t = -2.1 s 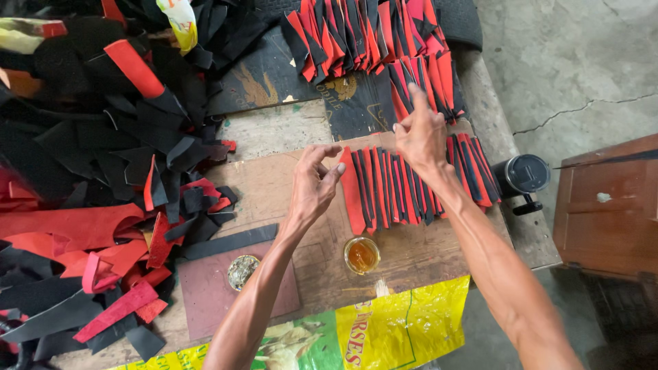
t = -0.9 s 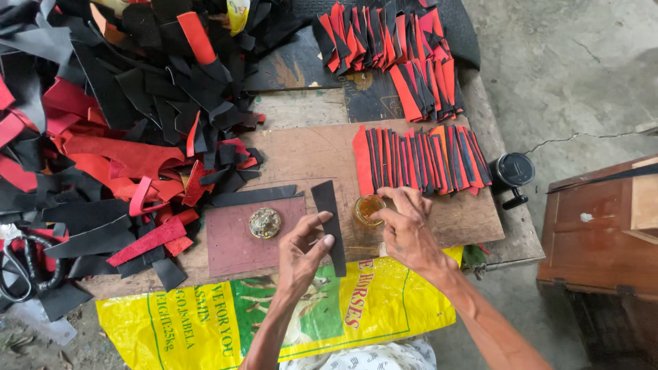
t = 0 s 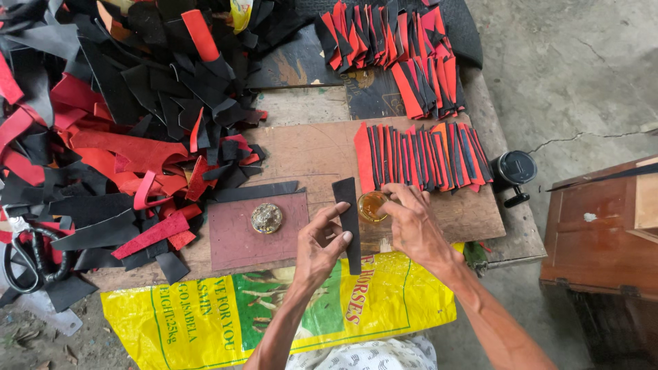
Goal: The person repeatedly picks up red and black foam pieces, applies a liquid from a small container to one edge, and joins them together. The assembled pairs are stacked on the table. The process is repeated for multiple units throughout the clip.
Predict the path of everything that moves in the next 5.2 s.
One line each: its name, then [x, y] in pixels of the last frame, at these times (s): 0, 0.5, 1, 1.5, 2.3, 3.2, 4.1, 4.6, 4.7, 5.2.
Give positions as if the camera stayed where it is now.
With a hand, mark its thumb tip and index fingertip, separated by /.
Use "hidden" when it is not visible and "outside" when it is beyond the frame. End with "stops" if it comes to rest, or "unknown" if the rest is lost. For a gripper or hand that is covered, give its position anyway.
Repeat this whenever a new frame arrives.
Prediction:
black tapered foam strip: [349, 220] [360, 228] [371, 238] [368, 234] [360, 221] [333, 212] [342, 203] stops
left hand: [351, 238]/[346, 207] [362, 247]/[355, 203] [373, 259]/[367, 207] [370, 253]/[362, 202] [365, 238]/[352, 192] [343, 241]/[330, 202] [357, 249]/[341, 192] [356, 247]/[340, 191] [354, 244]/[336, 190] [355, 245]/[336, 188]
right hand: [398, 219]/[382, 213] [385, 218]/[383, 192] [383, 218]/[380, 194] [383, 228]/[376, 209] [379, 244]/[372, 220] [399, 216]/[378, 209] [369, 243]/[363, 222] [365, 253]/[363, 225] [366, 253]/[363, 235] [360, 255]/[363, 234]

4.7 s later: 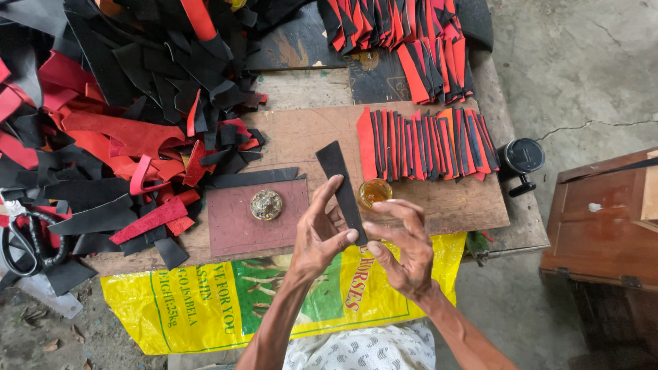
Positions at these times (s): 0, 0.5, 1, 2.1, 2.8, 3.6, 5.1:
black tapered foam strip: [343, 189] [344, 189] [343, 185] [365, 141] [360, 144] stops
red pointed foam strip: [411, 74] [411, 74] [411, 74] [411, 74] [411, 74] [348, 163] [339, 230]
left hand: [356, 235]/[339, 179] [357, 236]/[339, 177] [357, 231]/[336, 174] [363, 160]/[360, 131] [341, 158]/[337, 141] [343, 158]/[351, 138] [343, 243]/[336, 206]
right hand: [369, 245]/[366, 225] [362, 246]/[366, 225] [366, 256]/[366, 223] [421, 193]/[424, 174] [425, 103]/[442, 68] [400, 186]/[396, 154] [400, 214]/[383, 207]

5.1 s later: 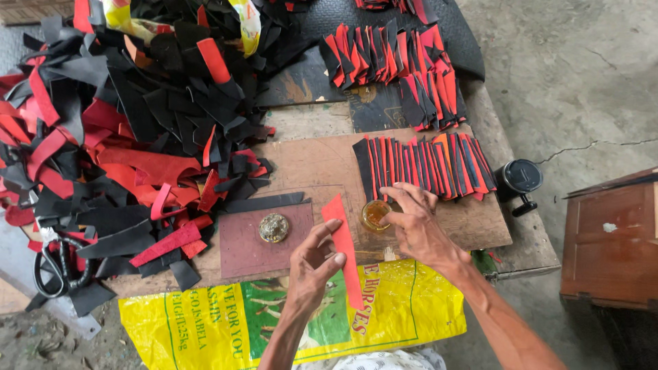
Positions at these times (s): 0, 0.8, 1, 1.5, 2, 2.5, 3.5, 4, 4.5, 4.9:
red pointed foam strip: [343, 246] [367, 260] [368, 260] [363, 253] [367, 258] [358, 243] [353, 237] [352, 233] [348, 225] [345, 217]
left hand: [345, 256]/[339, 222] [365, 271]/[359, 217] [364, 272]/[360, 218] [360, 262]/[351, 210] [365, 268]/[357, 214] [357, 253]/[344, 202] [355, 246]/[336, 196] [356, 246]/[333, 192] [354, 238]/[344, 206] [352, 232]/[340, 206]
right hand: [401, 229]/[385, 222] [377, 227]/[372, 204] [377, 228]/[372, 205] [376, 251]/[368, 230] [374, 241]/[368, 212] [370, 259]/[366, 232] [370, 265]/[363, 234] [372, 268]/[366, 240] [374, 266]/[366, 233] [369, 266]/[363, 237]

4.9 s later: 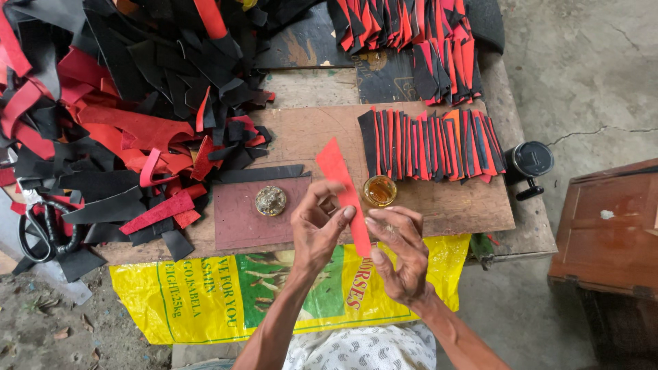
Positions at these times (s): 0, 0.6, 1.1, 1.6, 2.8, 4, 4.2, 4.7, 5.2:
red pointed foam strip: [347, 194] [342, 182] [332, 176] [337, 176] [356, 200] [370, 223] [367, 214] [358, 204] [354, 199]
left hand: [355, 211]/[343, 183] [360, 217]/[343, 175] [355, 213]/[330, 169] [361, 214]/[336, 167] [355, 226]/[350, 185] [367, 239]/[369, 189] [367, 229]/[363, 181] [361, 220]/[347, 174] [362, 214]/[342, 169]
right hand: [373, 248]/[368, 217] [370, 244]/[370, 219] [382, 243]/[377, 228] [378, 237]/[366, 211] [380, 225]/[373, 186] [395, 208]/[394, 168] [389, 222]/[384, 182] [384, 233]/[374, 204] [380, 240]/[372, 215]

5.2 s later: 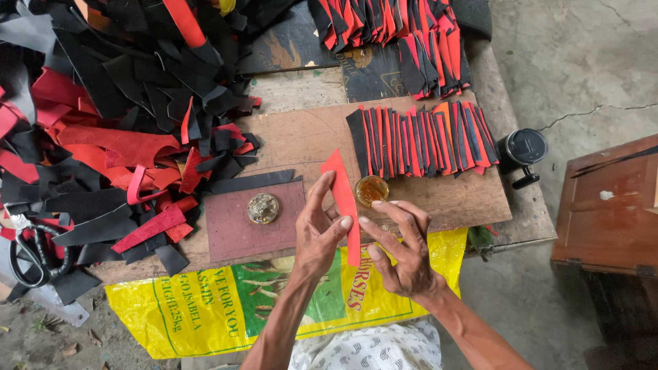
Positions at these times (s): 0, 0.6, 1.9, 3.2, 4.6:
red pointed foam strip: [345, 202] [349, 142] [356, 146] stops
black angular foam piece: [409, 69] [409, 69] [409, 69] [336, 136] [329, 232]
left hand: [353, 220]/[331, 173] [348, 150]/[345, 118] [359, 140]/[357, 116] [337, 146]/[336, 117] [331, 234]/[326, 203]
right hand: [372, 247]/[363, 221] [367, 215]/[402, 163] [435, 96]/[451, 60] [405, 194]/[394, 176] [392, 229]/[381, 220]

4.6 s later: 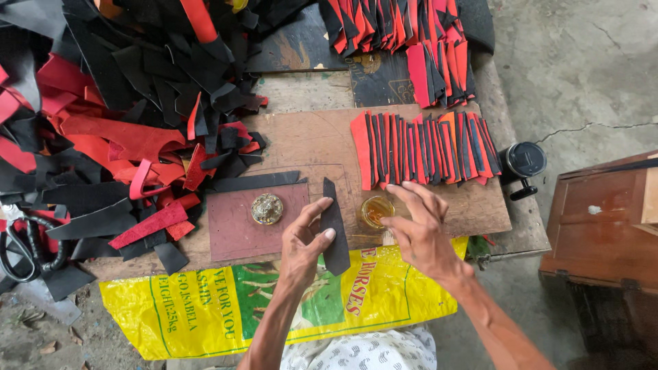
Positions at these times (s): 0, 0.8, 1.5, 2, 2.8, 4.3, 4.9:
black angular foam piece: [333, 230] [365, 246] [366, 245] [360, 236] [357, 226] [349, 203] [350, 201]
left hand: [335, 233]/[330, 201] [368, 253]/[366, 206] [369, 251]/[366, 206] [363, 243]/[358, 197] [361, 232]/[351, 190] [362, 231]/[349, 188] [364, 231]/[348, 186]
right hand: [395, 230]/[384, 221] [383, 224]/[382, 196] [383, 229]/[380, 197] [380, 239]/[374, 218] [384, 236]/[379, 206] [376, 244]/[374, 224] [375, 244]/[370, 209]

